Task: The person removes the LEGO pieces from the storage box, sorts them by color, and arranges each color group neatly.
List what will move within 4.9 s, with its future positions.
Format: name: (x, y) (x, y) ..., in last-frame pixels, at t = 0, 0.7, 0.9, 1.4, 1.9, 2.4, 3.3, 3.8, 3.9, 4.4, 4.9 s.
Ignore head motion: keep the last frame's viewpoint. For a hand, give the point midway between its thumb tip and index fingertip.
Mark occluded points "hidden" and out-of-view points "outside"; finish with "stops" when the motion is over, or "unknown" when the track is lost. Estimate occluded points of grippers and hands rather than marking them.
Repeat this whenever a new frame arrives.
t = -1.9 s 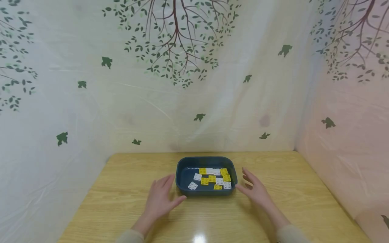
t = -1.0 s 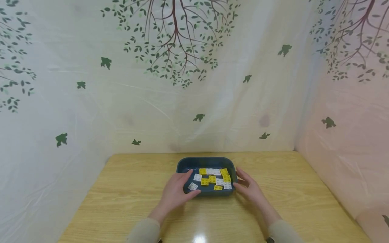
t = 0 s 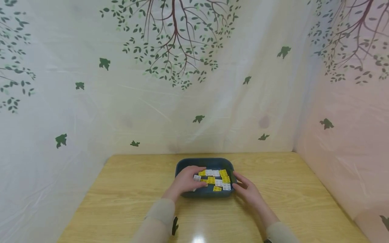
yellow LEGO brick: (204, 182) (204, 182) (204, 182) (204, 182) (204, 182) (205, 184) (205, 184) (204, 182) (204, 181) (207, 177) (215, 184)
left hand: (207, 176) (207, 178) (208, 179) (208, 181) (207, 184) (207, 185) (207, 184) (206, 182) (205, 181) (210, 177) (218, 183)

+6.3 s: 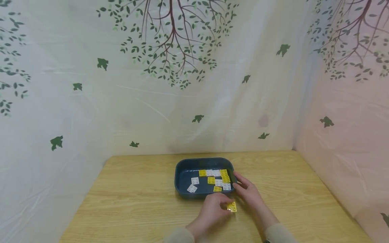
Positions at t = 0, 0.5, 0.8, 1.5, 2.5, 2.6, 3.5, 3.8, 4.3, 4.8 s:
left hand: (232, 207) (231, 208) (233, 211) (232, 211) (229, 190) (227, 187) (218, 174) (218, 176) (216, 182) (215, 183)

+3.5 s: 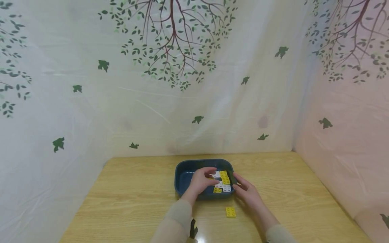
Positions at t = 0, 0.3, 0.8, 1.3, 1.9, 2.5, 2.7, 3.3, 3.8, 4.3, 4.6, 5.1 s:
yellow LEGO brick: (211, 181) (211, 181) (211, 181) (211, 181) (211, 184) (213, 184) (212, 185) (211, 184) (211, 184) (212, 179) (215, 176) (219, 182)
left hand: (218, 175) (218, 177) (216, 183) (215, 184) (214, 185) (214, 185) (214, 185) (213, 183) (213, 184) (213, 178) (216, 177) (220, 183)

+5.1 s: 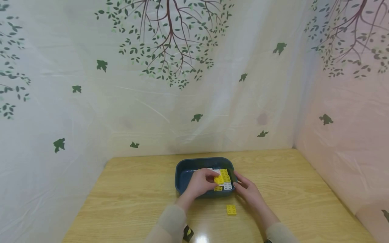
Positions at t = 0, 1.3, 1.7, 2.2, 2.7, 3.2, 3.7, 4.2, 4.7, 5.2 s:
yellow LEGO brick: (218, 180) (218, 210) (219, 215) (221, 212) stops
left hand: (219, 180) (219, 210) (220, 217) (221, 213) (220, 210) (219, 210) (221, 203) (224, 189) (222, 182) (222, 184)

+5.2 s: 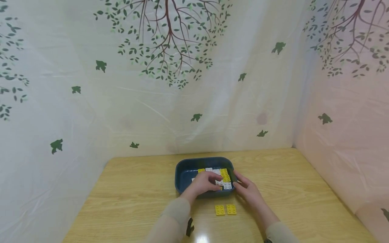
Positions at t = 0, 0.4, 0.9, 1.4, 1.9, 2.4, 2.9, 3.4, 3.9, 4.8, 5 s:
yellow LEGO brick: (219, 189) (219, 189) (219, 189) (219, 189) (219, 189) (218, 188) (216, 188) (216, 182) (217, 179) (209, 194) (209, 198)
left hand: (222, 183) (219, 187) (218, 188) (219, 188) (219, 189) (219, 188) (218, 188) (217, 181) (218, 178) (211, 194) (210, 197)

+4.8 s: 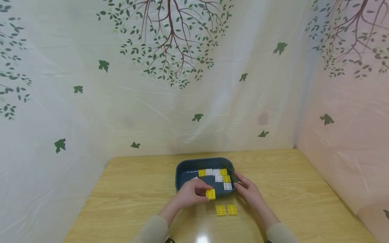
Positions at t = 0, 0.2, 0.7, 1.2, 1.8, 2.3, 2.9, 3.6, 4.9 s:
yellow LEGO brick: (210, 194) (209, 198) (209, 209) (209, 215) (207, 213) stops
left hand: (212, 194) (211, 197) (210, 208) (210, 215) (208, 214) (208, 213) (207, 213) (208, 191) (204, 171)

